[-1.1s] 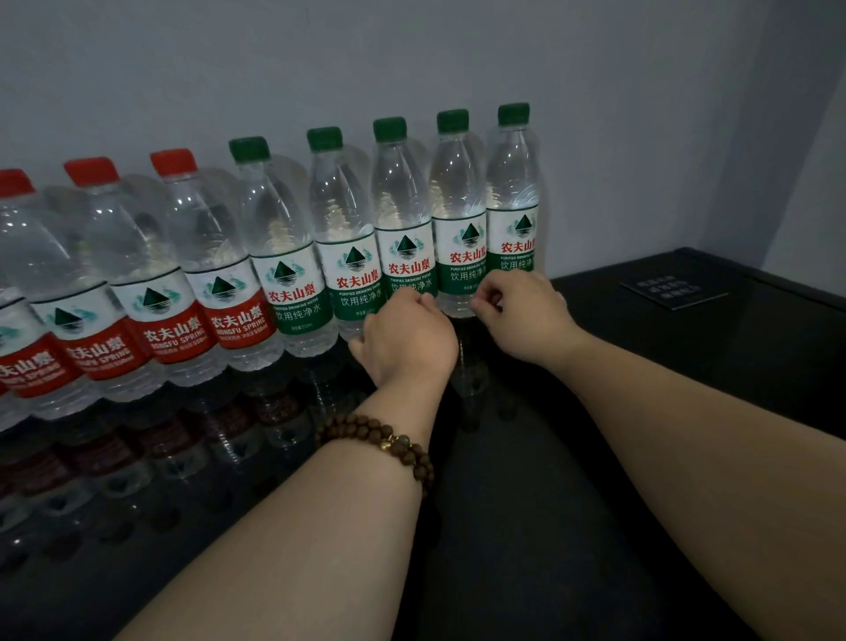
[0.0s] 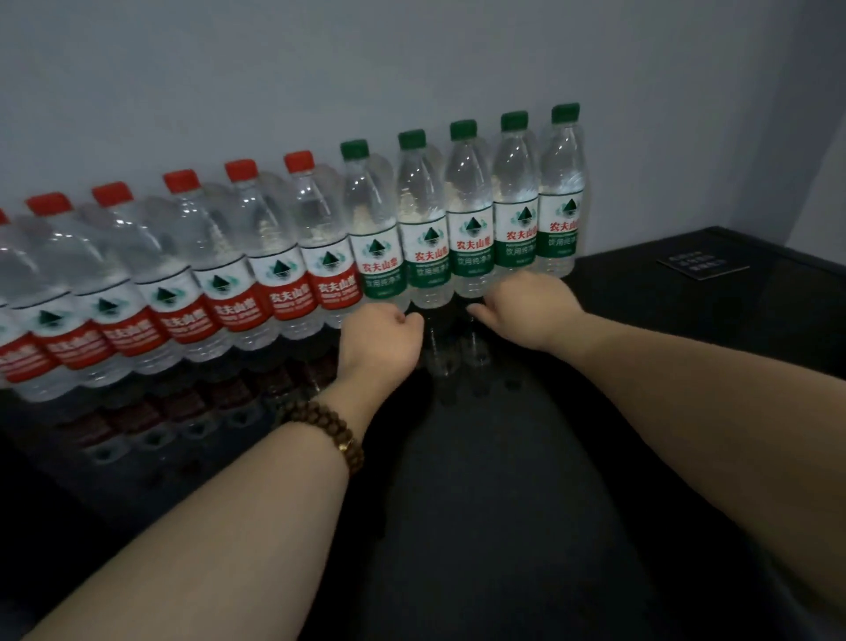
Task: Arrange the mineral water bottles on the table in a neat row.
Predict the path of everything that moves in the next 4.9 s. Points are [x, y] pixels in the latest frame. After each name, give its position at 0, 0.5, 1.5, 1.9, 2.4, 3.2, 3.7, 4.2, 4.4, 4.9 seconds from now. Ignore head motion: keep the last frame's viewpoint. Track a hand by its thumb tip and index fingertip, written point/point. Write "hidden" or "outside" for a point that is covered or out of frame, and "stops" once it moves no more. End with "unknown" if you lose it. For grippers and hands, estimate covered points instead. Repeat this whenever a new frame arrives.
red-capped water bottle: [90, 293] [90, 293] [90, 293] [90, 293] [90, 293] [115, 278] [114, 276] [102, 279] stops
red-capped water bottle: [221, 263] [221, 263] [221, 263] [114, 287] [125, 283] [100, 291] [115, 286] [107, 290] stops
red-capped water bottle: [274, 252] [274, 252] [274, 252] [274, 252] [274, 252] [157, 279] [172, 274] [166, 278] stops
left hand: [410, 316]/[406, 346] [350, 295]/[340, 337] [237, 344]/[229, 380] [229, 322]/[217, 345] [226, 304]/[214, 318] [60, 346]/[44, 369] [66, 338]/[57, 357] [134, 329]/[102, 363] [122, 330]/[98, 364] [125, 331]/[108, 363]
right hand: [469, 306]/[501, 316] [372, 287]/[399, 296] [302, 335]/[334, 346] [282, 302]/[303, 319] [282, 284]/[301, 295] [163, 318]/[190, 324] [190, 317]/[196, 315] [165, 318]/[193, 319] [165, 326]/[187, 328] [166, 330]/[188, 334]

